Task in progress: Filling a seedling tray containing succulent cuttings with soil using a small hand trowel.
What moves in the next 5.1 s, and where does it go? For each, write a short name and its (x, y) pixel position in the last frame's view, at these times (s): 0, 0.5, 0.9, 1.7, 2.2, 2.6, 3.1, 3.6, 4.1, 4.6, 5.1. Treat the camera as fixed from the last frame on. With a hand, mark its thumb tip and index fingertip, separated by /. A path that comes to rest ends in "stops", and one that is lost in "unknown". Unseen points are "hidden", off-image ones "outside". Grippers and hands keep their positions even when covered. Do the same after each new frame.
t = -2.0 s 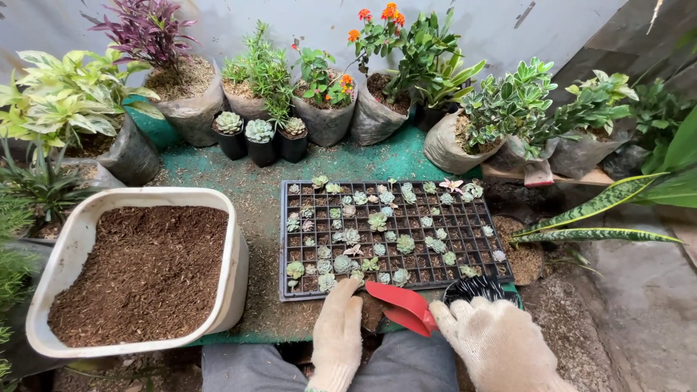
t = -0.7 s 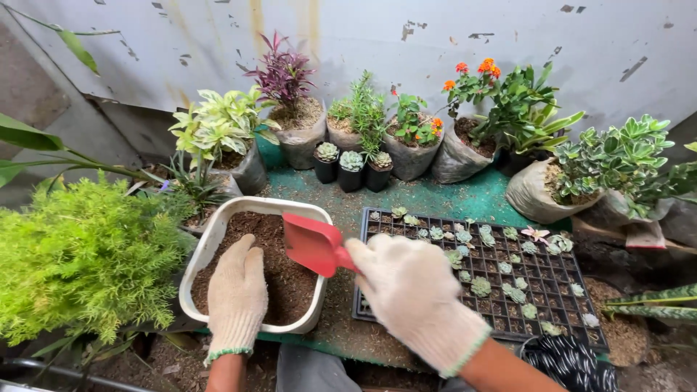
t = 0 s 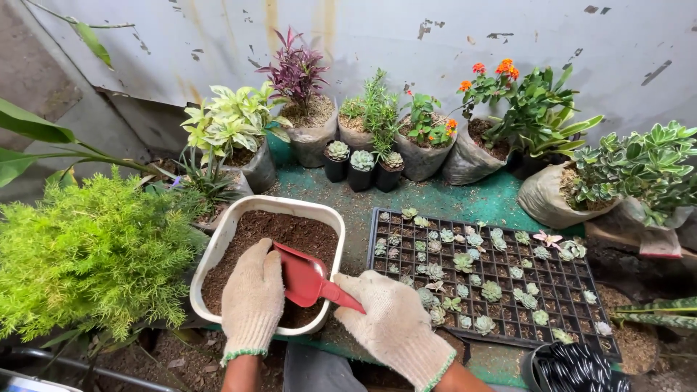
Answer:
red plastic hand trowel: (310, 281) (312, 278) (312, 275) (492, 368) (482, 361) (488, 346) (319, 249) (305, 279) (307, 283) (375, 295) (497, 368)
left hand: (271, 256)/(265, 244) (254, 255)/(253, 235) (255, 254)/(254, 236) (426, 340)/(425, 324) (430, 333)/(431, 320) (429, 334)/(426, 316) (267, 257)/(259, 240) (272, 257)/(268, 245) (251, 261)/(250, 237) (293, 281)/(282, 250) (431, 340)/(429, 319)
right hand: (343, 312)/(334, 280) (349, 323)/(346, 286) (346, 318)/(346, 285) outside/(540, 378) outside/(526, 360) outside/(544, 350) (357, 268)/(362, 250) (335, 293)/(331, 268) (344, 329)/(341, 294) (421, 348)/(409, 308) outside/(543, 381)

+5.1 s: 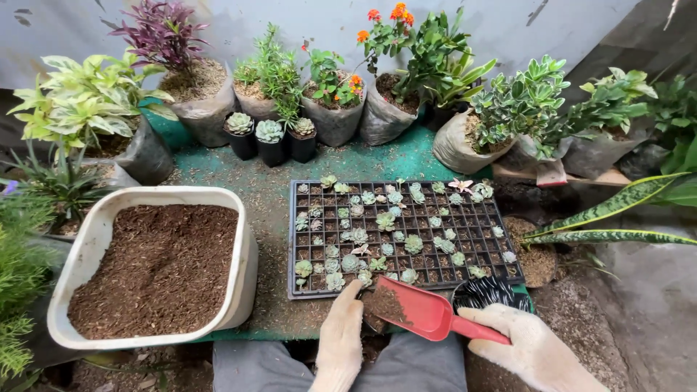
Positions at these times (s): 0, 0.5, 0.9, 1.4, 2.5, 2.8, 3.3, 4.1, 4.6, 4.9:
red plastic hand trowel: (428, 314) (414, 318) (397, 285) (155, 266) (167, 257) stops
small black planting bag with soil: (372, 315) (377, 313) (375, 314) hidden (377, 309) (375, 307) (378, 307) (376, 305) (370, 296) (374, 302)
right hand: (475, 348)/(464, 319) (457, 349)/(446, 316) (452, 336)/(435, 288) (228, 285)/(221, 239) (392, 300)/(389, 292) (392, 305)/(386, 290) (373, 297)/(378, 290) (372, 294)/(374, 293) (381, 289)/(378, 281) (388, 300)/(386, 294)

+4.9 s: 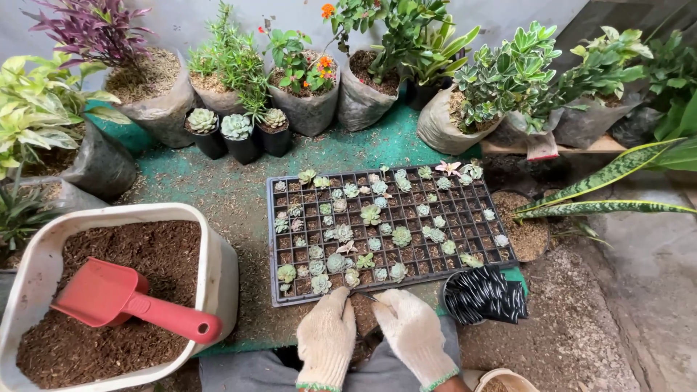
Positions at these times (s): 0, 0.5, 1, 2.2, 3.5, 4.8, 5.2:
right hand: (379, 306)/(377, 298) (360, 298)/(360, 292) (362, 297)/(360, 291) (357, 299)/(360, 293) (357, 306)/(366, 295) (364, 304)/(363, 295) (369, 305)/(366, 294)

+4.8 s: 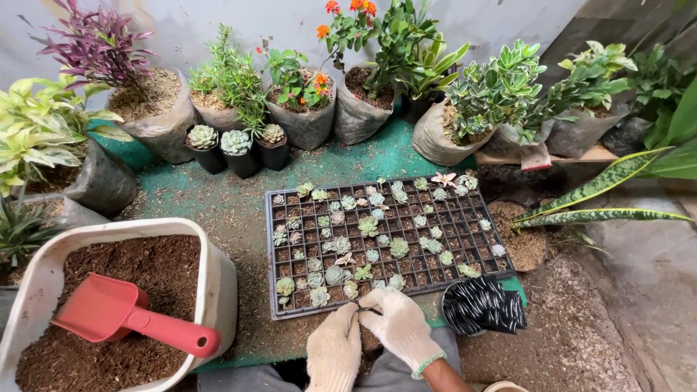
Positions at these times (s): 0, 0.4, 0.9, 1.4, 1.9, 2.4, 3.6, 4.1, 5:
left hand: (353, 319)/(352, 306) (359, 321)/(349, 309) (347, 318)/(344, 306) (350, 317)/(350, 312) (359, 335)/(332, 315) (346, 320)/(344, 309) (363, 336)/(331, 314) (345, 327)/(339, 315) (349, 320)/(350, 306)
right hand: (364, 316)/(363, 307) (369, 318)/(366, 306) (372, 321)/(370, 307) (362, 311)/(360, 309) (367, 313)/(367, 303) (366, 320)/(368, 301) (366, 311)/(366, 301) (375, 321)/(377, 312) (360, 310)/(357, 304)

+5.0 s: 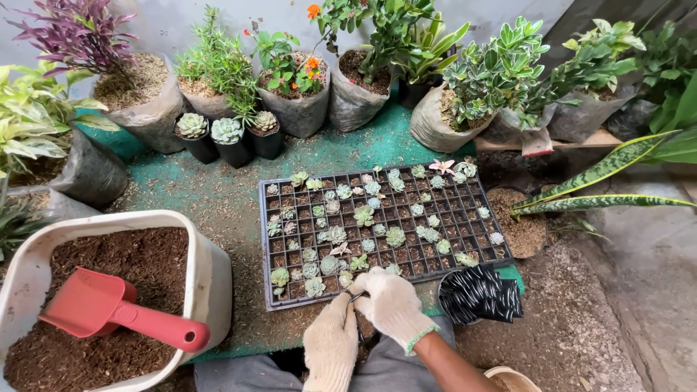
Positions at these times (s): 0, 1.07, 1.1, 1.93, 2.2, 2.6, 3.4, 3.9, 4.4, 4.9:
left hand: (347, 309)/(348, 295) (341, 313)/(337, 303) (342, 313)/(337, 303) (345, 314)/(342, 310) (346, 305)/(340, 310) (338, 311)/(331, 301) (342, 316)/(331, 315) (341, 317)/(333, 301) (341, 308)/(330, 299) (344, 315)/(332, 304)
right hand: (358, 299)/(355, 293) (373, 307)/(372, 302) (371, 305)/(369, 298) (358, 300)/(354, 297) (364, 301)/(365, 299) (358, 303)/(353, 286) (349, 301)/(353, 302) (361, 303)/(363, 298) (366, 308)/(378, 309) (367, 314)/(376, 289)

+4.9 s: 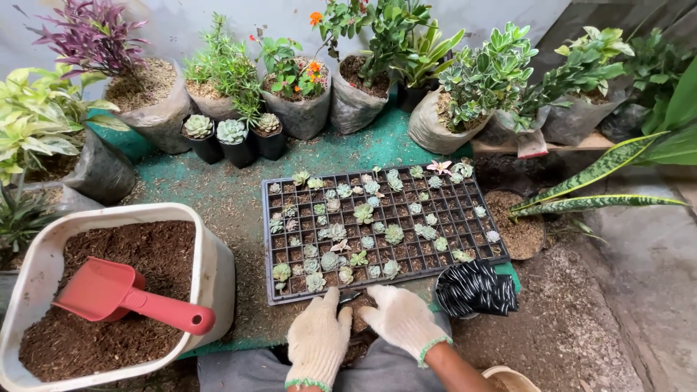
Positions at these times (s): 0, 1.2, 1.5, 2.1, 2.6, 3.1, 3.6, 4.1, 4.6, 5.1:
red plastic hand trowel: (118, 295) (118, 295) (118, 295) (139, 305) (166, 326) (162, 331) (183, 299) (185, 302) (192, 298) (392, 302)
small black planting bag with soil: (357, 311) (351, 318) (276, 386) stops
left hand: (343, 308)/(332, 299) (338, 304)/(333, 300) (268, 335)/(256, 319) (77, 320)/(53, 298) (94, 316)/(87, 298) (99, 313)/(88, 290) (72, 306)/(68, 276) (78, 309)/(83, 279) (84, 307)/(78, 276) (305, 320)/(287, 289)
right hand: (366, 308)/(375, 284) (365, 296)/(364, 281) (305, 307)/(302, 272) (208, 293)/(214, 281) (210, 334)/(216, 314) (210, 360)/(198, 322) (240, 343)/(229, 307) (242, 346)/(231, 307) (251, 345)/(240, 305) (441, 348)/(427, 311)

